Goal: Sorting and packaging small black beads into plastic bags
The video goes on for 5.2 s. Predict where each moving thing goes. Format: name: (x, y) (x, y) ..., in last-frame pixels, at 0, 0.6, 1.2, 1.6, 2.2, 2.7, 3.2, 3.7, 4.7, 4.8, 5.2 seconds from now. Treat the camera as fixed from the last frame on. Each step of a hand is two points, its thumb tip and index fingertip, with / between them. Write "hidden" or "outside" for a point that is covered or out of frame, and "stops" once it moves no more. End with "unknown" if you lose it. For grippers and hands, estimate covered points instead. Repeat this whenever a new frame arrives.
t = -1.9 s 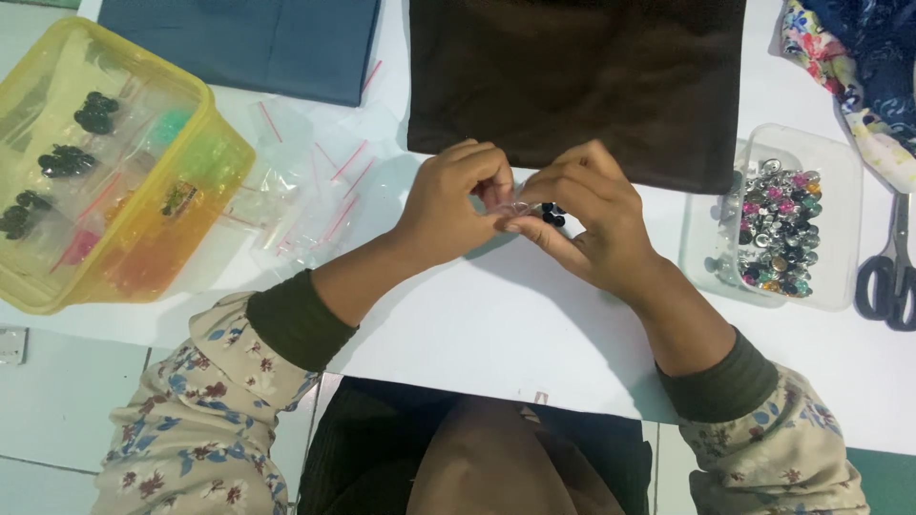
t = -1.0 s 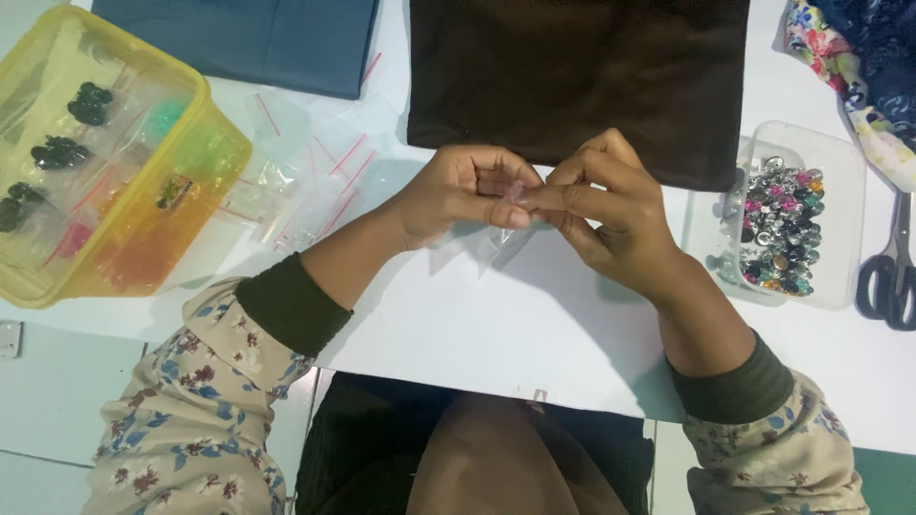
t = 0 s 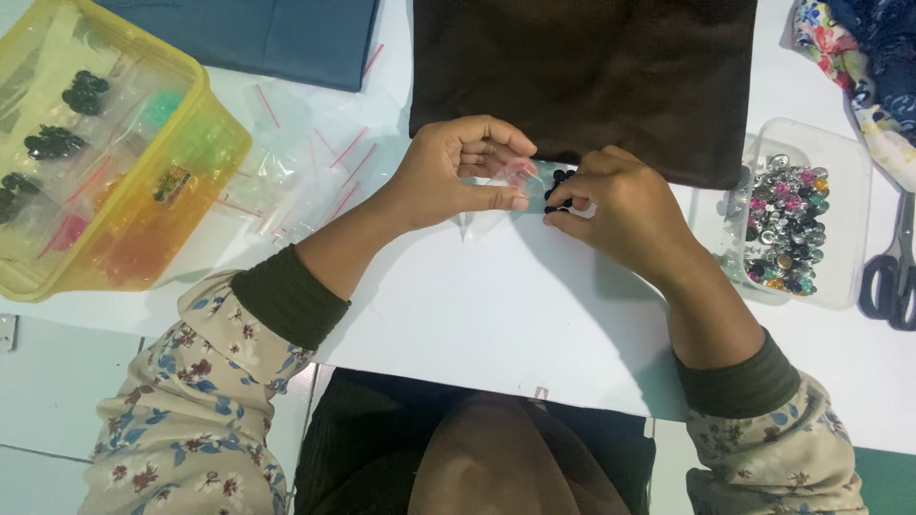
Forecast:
small black bead: (550, 209) (534, 179) hidden hidden hidden hidden hidden hidden hidden hidden hidden
small black bead: (548, 196) (548, 196) (548, 196) (548, 191) (536, 160) hidden hidden hidden hidden hidden hidden
small black bead: hidden hidden hidden hidden hidden (555, 183) (568, 144) hidden hidden hidden hidden
small black bead: (558, 175) (558, 175) (558, 175) (558, 175) (558, 175) (558, 175) (558, 175) (558, 175) (547, 152) (536, 154) hidden
right hand: (556, 216)/(555, 204) (533, 184)/(543, 155) (557, 191)/(558, 182) (551, 193)/(557, 180) (540, 165)/(538, 146) (564, 181)/(567, 181) (566, 143)/(572, 135) (570, 143)/(568, 137) (562, 147)/(553, 147) (544, 159)/(542, 157) (576, 133)/(572, 138)

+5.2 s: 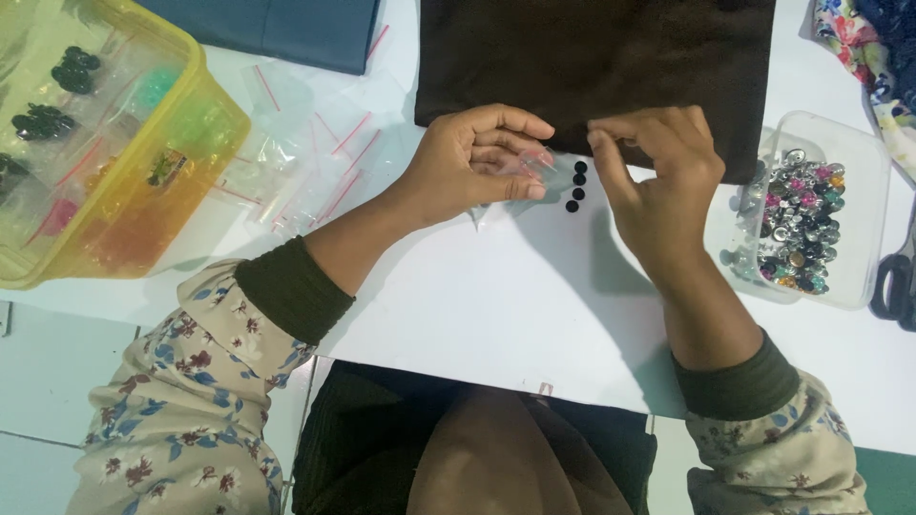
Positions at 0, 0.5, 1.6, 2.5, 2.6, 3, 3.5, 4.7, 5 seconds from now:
small black bead: (581, 167) (577, 164) (544, 179) hidden hidden hidden hidden hidden hidden
small black bead: (580, 179) (580, 179) (580, 179) (583, 149) (549, 184) hidden hidden hidden hidden
small black bead: (578, 193) (578, 193) (578, 193) (578, 193) (578, 193) (578, 193) (578, 193) (563, 187) (586, 142)
right hand: (593, 123)/(588, 127) (577, 161)/(577, 160) (582, 144)/(590, 130) (586, 150)/(586, 129) (590, 137)/(600, 120) (566, 158)/(579, 131) (591, 189)/(575, 180) (564, 197)/(559, 186) (592, 147)/(586, 132)

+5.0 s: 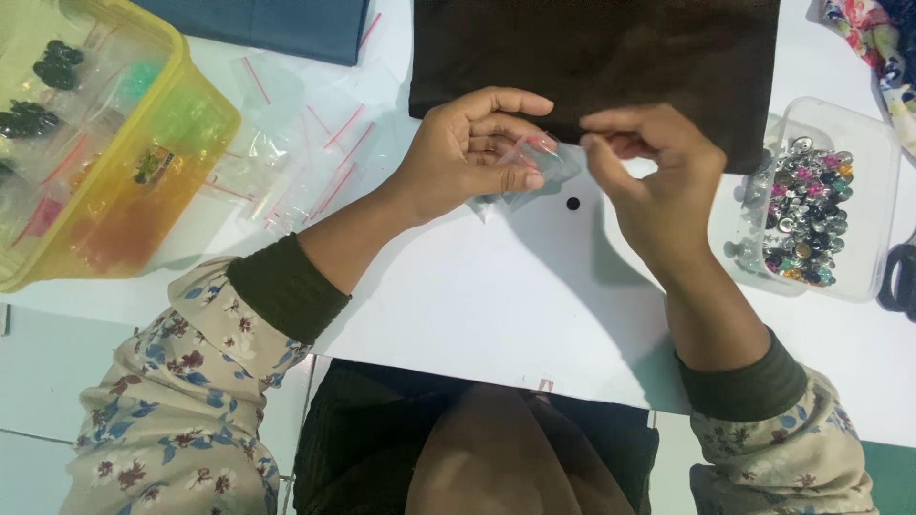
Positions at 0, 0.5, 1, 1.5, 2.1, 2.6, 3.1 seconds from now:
small clear zip bag: (518, 176) (522, 179) (515, 176) (514, 174) (514, 173) (539, 161) (548, 171)
small black bead: (585, 133) (565, 140) hidden hidden hidden hidden hidden
small black bead: (572, 203) (572, 203) (567, 198) (594, 127) (509, 190) hidden hidden
left hand: (543, 183)/(547, 111) (544, 188)/(552, 115) (543, 182)/(547, 112) (545, 176)/(551, 113) (538, 170)/(548, 103) (543, 183)/(565, 109) (552, 201)/(567, 120)
right hand: (592, 138)/(586, 122) (569, 145)/(570, 128) (563, 209)/(559, 187) (594, 133)/(599, 114) (596, 157)/(558, 142) (559, 159)/(565, 157) (575, 148)/(589, 131)

